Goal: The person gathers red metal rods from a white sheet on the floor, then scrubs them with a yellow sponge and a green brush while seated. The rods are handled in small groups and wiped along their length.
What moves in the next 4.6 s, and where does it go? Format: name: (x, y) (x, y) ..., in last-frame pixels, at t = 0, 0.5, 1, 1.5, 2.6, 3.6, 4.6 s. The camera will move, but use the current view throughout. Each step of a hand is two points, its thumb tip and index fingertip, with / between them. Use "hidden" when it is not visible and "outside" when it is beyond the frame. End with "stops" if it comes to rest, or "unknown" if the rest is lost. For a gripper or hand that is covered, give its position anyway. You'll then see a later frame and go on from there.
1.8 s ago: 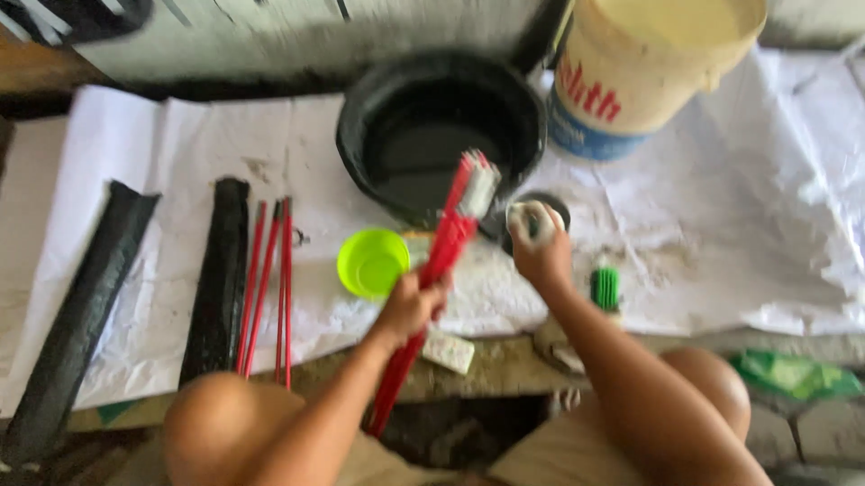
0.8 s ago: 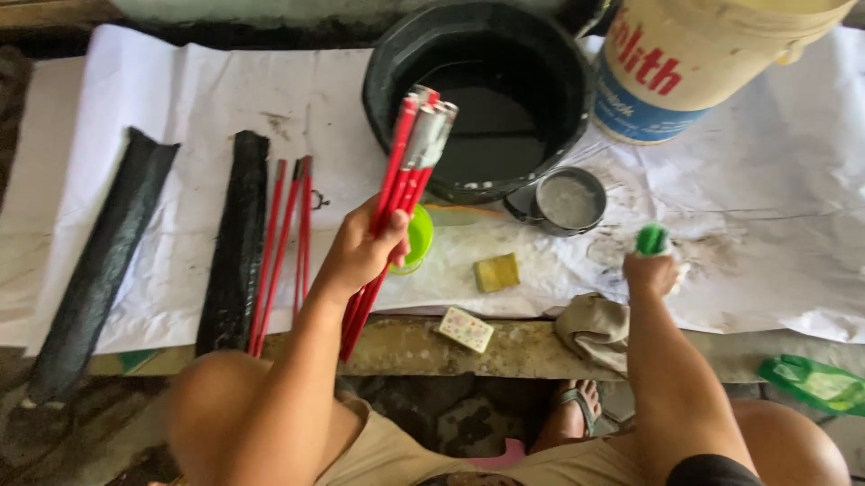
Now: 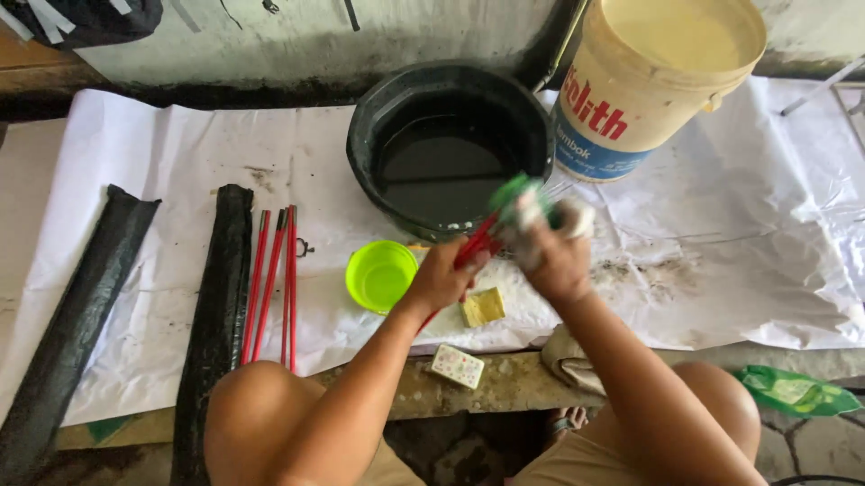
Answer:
bundle of red metal rods: (457, 270) (465, 292) (467, 282) (466, 288) (462, 284) (448, 307) (450, 327)
green scrub brush: (520, 203) (517, 234) (536, 231) (566, 216) (559, 212) (536, 235) (520, 238)
left hand: (484, 259)/(482, 260) (507, 270)/(496, 277) (505, 278)/(493, 282) (505, 276)/(491, 283) (499, 279)/(485, 281) (495, 282)/(480, 285) (498, 291)/(490, 296)
right hand: (506, 225)/(509, 220) (531, 252)/(523, 240) (524, 259)/(525, 232) (546, 242)/(556, 215) (539, 245)/(549, 222) (526, 259)/(531, 233) (516, 261)/(511, 239)

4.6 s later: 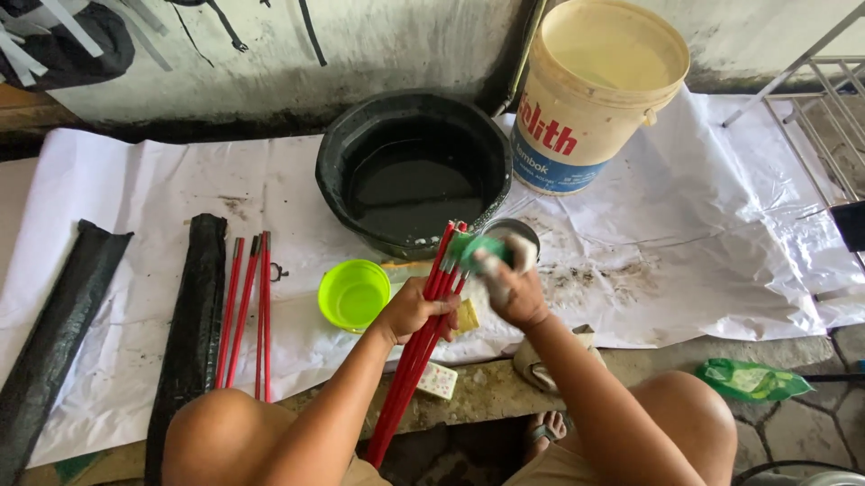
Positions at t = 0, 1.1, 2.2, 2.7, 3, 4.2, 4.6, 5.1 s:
bundle of red metal rods: (419, 340) (418, 352) (395, 324) (366, 331) (371, 334) (413, 292) stops
green scrub brush: (480, 251) (512, 235) (526, 215) (480, 244) (518, 249) (506, 304) stops
yellow sponge: (464, 317) (464, 317) (464, 317) (464, 317) (464, 317) (464, 317) (461, 291) (457, 274)
left hand: (463, 303)/(456, 308) (469, 324)/(456, 316) (454, 293)/(441, 276) (430, 292)/(428, 287) (429, 299)/(428, 291) (442, 288)/(437, 277) (444, 283)/(438, 262) (447, 273)/(458, 250)
right hand: (481, 274)/(474, 253) (507, 257)/(497, 224) (517, 250)/(516, 231) (480, 266)/(474, 250) (520, 271)/(506, 248) (468, 345)/(451, 313) (469, 299)/(471, 286) (456, 266)/(472, 254)

